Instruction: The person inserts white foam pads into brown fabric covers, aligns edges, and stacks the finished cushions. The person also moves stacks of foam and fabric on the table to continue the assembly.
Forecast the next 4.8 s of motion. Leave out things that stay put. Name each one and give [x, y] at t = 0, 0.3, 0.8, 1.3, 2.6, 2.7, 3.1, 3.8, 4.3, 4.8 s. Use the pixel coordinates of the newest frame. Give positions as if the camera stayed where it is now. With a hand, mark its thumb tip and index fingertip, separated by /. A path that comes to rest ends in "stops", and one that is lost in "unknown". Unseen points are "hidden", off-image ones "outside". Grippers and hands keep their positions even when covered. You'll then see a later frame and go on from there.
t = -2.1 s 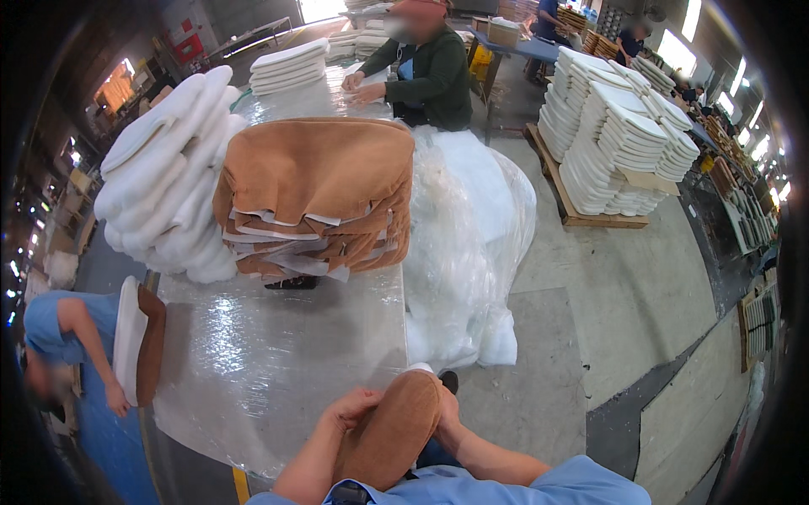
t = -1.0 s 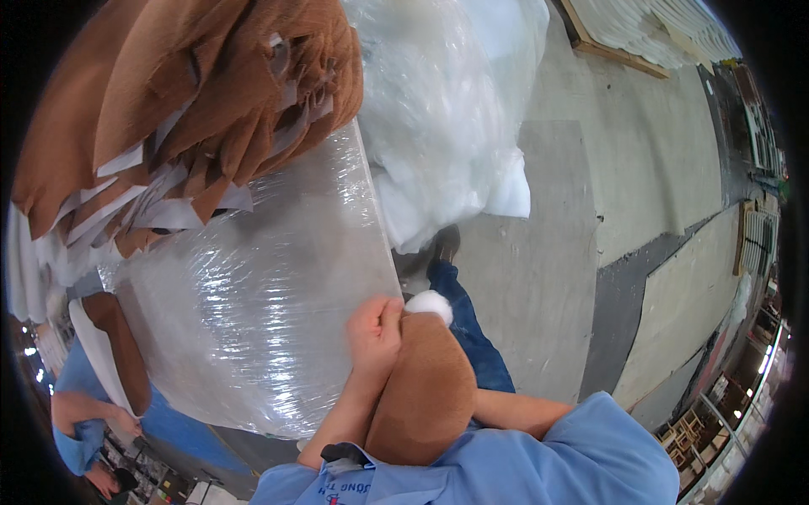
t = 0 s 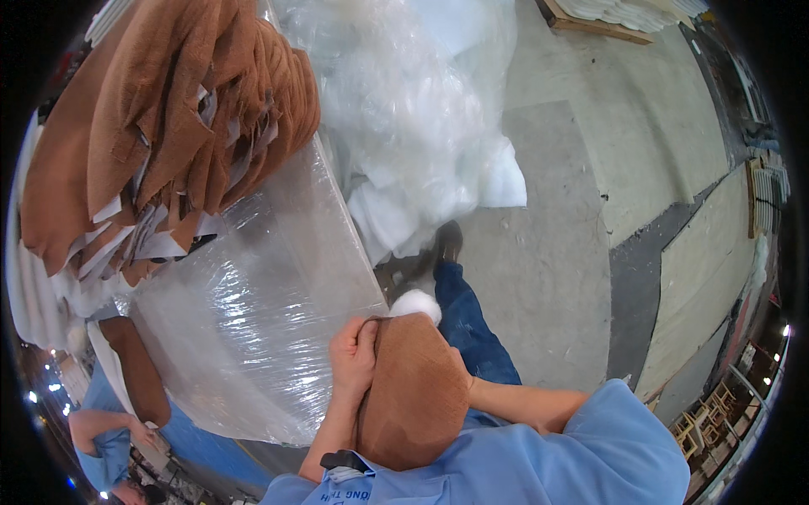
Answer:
brown fabric-covered foam cushion: [412, 389] [417, 389] [418, 364] [401, 375] [423, 407] [428, 409] [432, 417] [431, 424] [431, 430] [428, 432]
left hand: [373, 321]/[378, 325] [380, 308]/[380, 316] [399, 304]/[394, 313] [387, 305]/[389, 303] [413, 361]/[407, 365] [420, 368]/[412, 369] [433, 377]/[424, 378] [423, 373]/[418, 376] [430, 375]/[425, 377] [423, 374]/[421, 377]
right hand: [412, 361]/[412, 350] [410, 369]/[407, 361] [410, 365]/[407, 356] [431, 346]/[430, 335] [434, 339]/[425, 340] [435, 340]/[425, 343] [440, 351]/[423, 361] [447, 350]/[434, 352] [455, 355]/[450, 354] [442, 361]/[440, 357]

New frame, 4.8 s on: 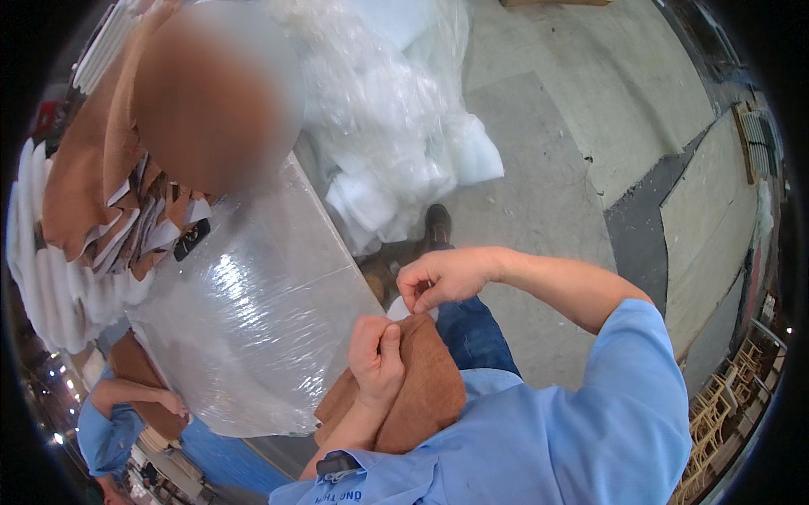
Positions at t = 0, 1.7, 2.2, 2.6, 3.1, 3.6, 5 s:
brown fabric-covered foam cushion: [410, 389] [415, 377] [416, 373] [410, 382] [401, 360] [404, 369] [383, 371]
left hand: [394, 325]/[395, 329] [410, 302]/[401, 309] [408, 292]/[398, 299] [404, 295]/[394, 301] [398, 265]/[399, 246] [401, 244]/[419, 230] [395, 380]/[363, 313]
right hand: [415, 313]/[414, 311] [420, 290]/[419, 300] [418, 304]/[415, 305] [406, 315]/[401, 321] [460, 246]/[427, 247] [438, 254]/[408, 247] [431, 278]/[397, 272]

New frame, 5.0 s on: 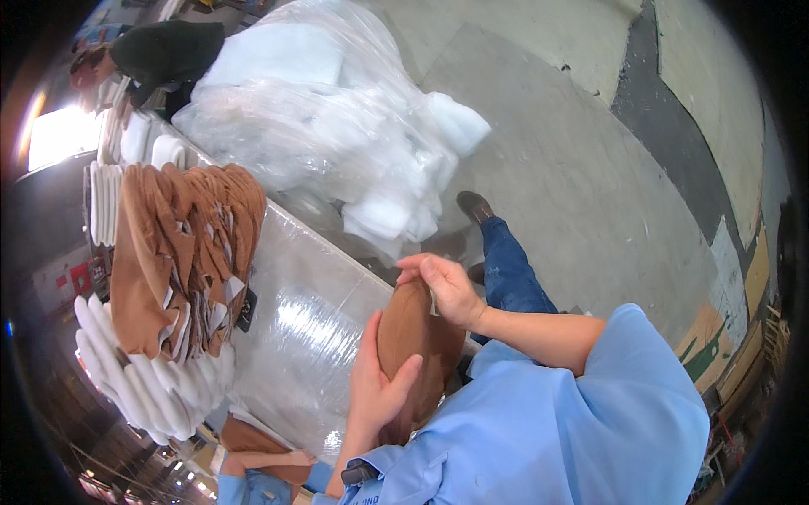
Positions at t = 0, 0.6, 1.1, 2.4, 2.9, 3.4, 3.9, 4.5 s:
brown fabric-covered foam cushion: [412, 356] [436, 371] [446, 361] [448, 365] [447, 365] [431, 366] [360, 341] [395, 382]
left hand: [420, 360]/[377, 311] [403, 396]/[396, 384] [391, 372]/[388, 366] [392, 380]/[382, 366] [395, 357]/[394, 354] [381, 399]/[379, 396] [364, 374]/[337, 364] [340, 385]/[359, 362]
right hand: [422, 258]/[400, 265] [415, 285]/[413, 277] [412, 296]/[407, 283] [407, 356]/[410, 345] [405, 342]/[407, 333] [406, 345]/[412, 332] [357, 326]/[364, 334] [402, 410]/[389, 388]

